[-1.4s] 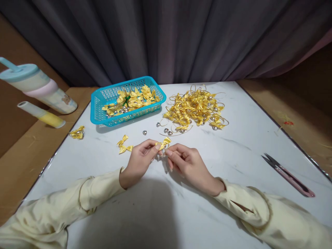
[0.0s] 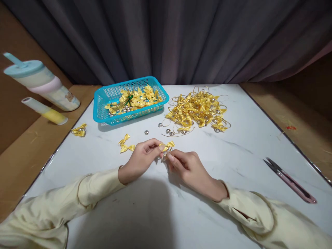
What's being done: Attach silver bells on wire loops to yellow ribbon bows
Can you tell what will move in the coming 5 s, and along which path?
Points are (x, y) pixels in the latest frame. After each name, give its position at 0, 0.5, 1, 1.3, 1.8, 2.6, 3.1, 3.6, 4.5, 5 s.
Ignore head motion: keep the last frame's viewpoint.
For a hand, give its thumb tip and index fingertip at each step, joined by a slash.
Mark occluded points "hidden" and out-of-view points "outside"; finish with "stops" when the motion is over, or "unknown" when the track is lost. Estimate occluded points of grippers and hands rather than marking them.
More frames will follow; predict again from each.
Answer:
left hand: (166, 146)/(164, 152) (167, 147)/(166, 154) (168, 148)/(165, 154) (169, 148)/(166, 155) (167, 146)/(166, 154) (167, 148)/(165, 154) (165, 151)/(165, 155) (166, 151)/(165, 156) (162, 146)/(163, 157) (163, 147)/(162, 158)
right hand: (168, 156)/(170, 169) (169, 156)/(170, 167) (167, 159)/(168, 169) (168, 158)/(167, 168) (168, 158)/(168, 168) (167, 156)/(165, 164) (167, 159)/(167, 168) (167, 159)/(166, 168) (168, 158)/(168, 169) (167, 159)/(170, 170)

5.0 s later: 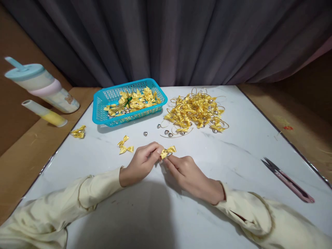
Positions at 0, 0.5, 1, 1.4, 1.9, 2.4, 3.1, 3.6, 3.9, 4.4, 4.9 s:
left hand: (161, 148)/(160, 159) (162, 148)/(160, 159) (161, 148)/(160, 160) (163, 151)/(161, 160) (164, 150)/(162, 160) (163, 148)/(162, 160) (162, 147)/(163, 157) (166, 146)/(164, 160) (164, 147)/(163, 158) (166, 150)/(166, 157) (168, 152)/(166, 158)

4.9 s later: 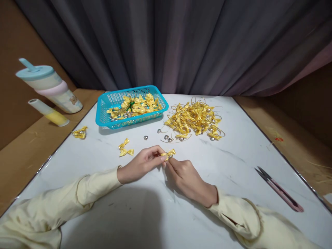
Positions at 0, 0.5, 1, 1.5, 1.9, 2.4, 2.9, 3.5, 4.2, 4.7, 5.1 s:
yellow ribbon bow with silver bell on wire loop: (168, 154) (166, 152) (167, 156) (166, 170) (166, 171) (168, 171) (169, 173) (167, 178) (169, 173) (167, 180) (168, 181)
left hand: (168, 156)/(166, 162) (166, 153)/(164, 159) (167, 157)/(165, 163) (169, 170)/(168, 171) (170, 171)/(167, 174) (171, 171)/(166, 174) (172, 175)/(166, 178) (171, 177)/(168, 181) (171, 167)/(171, 177) (172, 174)/(168, 180) (174, 178)/(169, 180)
right hand: (169, 164)/(166, 170) (167, 162)/(169, 170) (168, 165)/(167, 170) (170, 163)/(163, 150) (169, 164)/(165, 151) (176, 154)/(179, 147) (187, 135)/(196, 128) (168, 173)/(172, 170) (175, 173)/(171, 174) (171, 181)/(169, 182) (171, 184)/(172, 181)

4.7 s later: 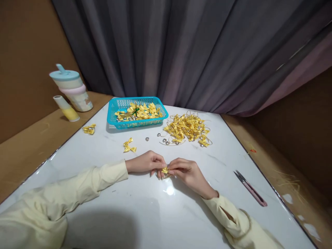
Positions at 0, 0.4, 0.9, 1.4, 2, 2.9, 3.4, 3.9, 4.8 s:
yellow ribbon bow with silver bell on wire loop: (165, 171) (166, 172) (167, 170) (167, 167) (170, 166) (168, 165) (170, 165) (171, 172) (171, 172)
right hand: (169, 171)/(167, 173) (169, 173)/(169, 172) (172, 169)/(171, 170) (171, 169)/(170, 168) (172, 167)/(172, 166) (174, 167)/(171, 167) (176, 168)/(171, 154) (171, 166)/(169, 170) (184, 152)/(179, 150)

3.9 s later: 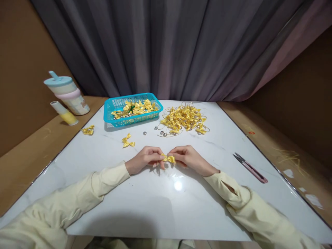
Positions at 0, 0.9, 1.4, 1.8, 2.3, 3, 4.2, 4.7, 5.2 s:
yellow ribbon bow with silver bell on wire loop: (169, 159) (168, 158) (168, 156) (166, 150) (167, 151) (169, 151) (166, 149) stops
left hand: (167, 158)/(163, 162) (168, 157)/(164, 161) (168, 156)/(165, 160) (166, 150)/(165, 155) (167, 154)/(168, 157) (168, 155)/(169, 157) (166, 153)/(166, 155) stops
right hand: (169, 154)/(167, 159) (178, 138)/(175, 138) (181, 138)/(182, 130) (171, 150)/(171, 154) (166, 156)/(164, 165) (166, 158)/(166, 168) (173, 154)/(173, 151) (168, 153)/(168, 155) (167, 156)/(167, 159)

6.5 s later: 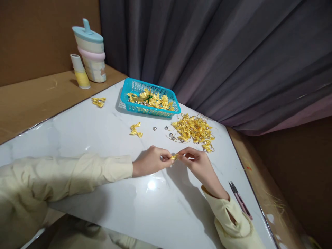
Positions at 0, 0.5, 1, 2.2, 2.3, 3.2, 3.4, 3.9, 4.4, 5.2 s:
yellow ribbon bow with silver bell on wire loop: (174, 157) (173, 158) (174, 157) (174, 159) (174, 159) (174, 158) (174, 158) (175, 160) stops
left hand: (173, 161)/(173, 164) (172, 161)/(172, 164) (172, 160)/(171, 163) (172, 163)/(172, 165) (172, 163)/(172, 165) (172, 162)/(171, 163) (172, 160)/(171, 163) (170, 163)/(171, 167) (172, 167)/(171, 171) (174, 165)/(172, 169)
right hand: (179, 155)/(177, 157) (179, 158)/(172, 157) (182, 160)/(176, 164) (181, 159)/(174, 159) (181, 160)/(174, 159) (179, 163)/(176, 165) (175, 166)/(174, 166) (182, 163)/(176, 163) (181, 162)/(175, 160) (182, 166)/(174, 163)

